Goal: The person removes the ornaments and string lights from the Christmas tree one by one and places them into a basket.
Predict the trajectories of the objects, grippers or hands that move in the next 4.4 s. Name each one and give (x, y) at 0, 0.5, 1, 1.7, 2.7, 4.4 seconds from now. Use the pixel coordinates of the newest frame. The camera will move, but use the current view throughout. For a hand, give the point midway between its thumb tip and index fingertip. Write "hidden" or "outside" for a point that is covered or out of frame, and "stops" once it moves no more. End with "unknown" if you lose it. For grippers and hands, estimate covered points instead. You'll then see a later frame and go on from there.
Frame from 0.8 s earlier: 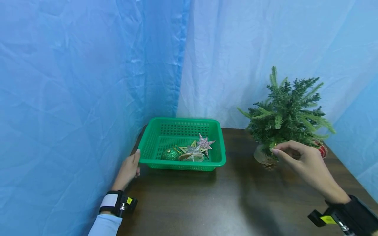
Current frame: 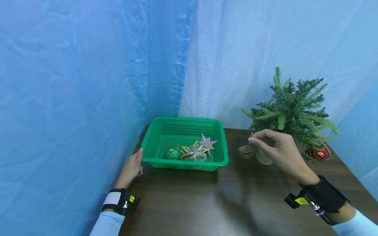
small pine cone ornament: (246, 151) (239, 150) (232, 150) (222, 149) (214, 153) (210, 158)
right hand: (249, 141) (242, 139) (233, 139) (222, 138) (214, 144) (355, 133)

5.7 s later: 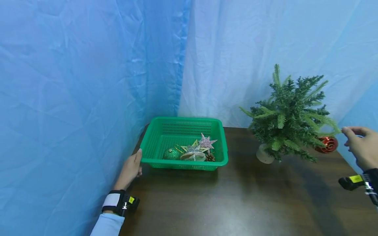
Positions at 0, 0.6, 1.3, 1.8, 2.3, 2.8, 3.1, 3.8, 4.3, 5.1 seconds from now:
red bauble with gold swirls: (327, 144) (328, 141) (323, 145) (328, 142) (323, 136) (319, 148) (324, 147) (327, 147) (331, 145) (331, 151)
right hand: (343, 129) (339, 124) (337, 130) (339, 126) (339, 124) (335, 136) (330, 137) (332, 135) (341, 131) (338, 130)

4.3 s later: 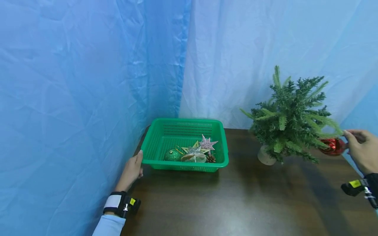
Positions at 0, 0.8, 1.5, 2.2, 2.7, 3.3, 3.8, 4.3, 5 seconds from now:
red bauble with gold swirls: (333, 146) (332, 152) (335, 156) (343, 158) (346, 165) (340, 173) (319, 174) (295, 171) (264, 167)
right hand: (342, 132) (339, 131) (341, 136) (357, 139) (362, 141) (360, 144) (336, 147) (306, 147) (272, 145)

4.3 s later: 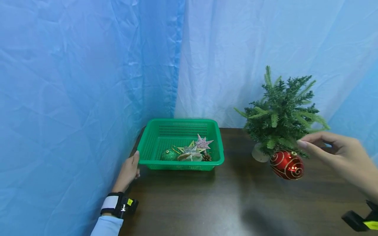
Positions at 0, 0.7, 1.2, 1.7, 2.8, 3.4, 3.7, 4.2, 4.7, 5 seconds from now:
red bauble with gold swirls: (287, 165) (258, 163) (246, 158) (238, 157) (223, 154) (212, 150) (207, 150) (203, 149) (197, 149) (195, 147)
right hand: (297, 142) (265, 141) (253, 138) (245, 138) (225, 136) (212, 132) (207, 134) (203, 133) (196, 133) (192, 133)

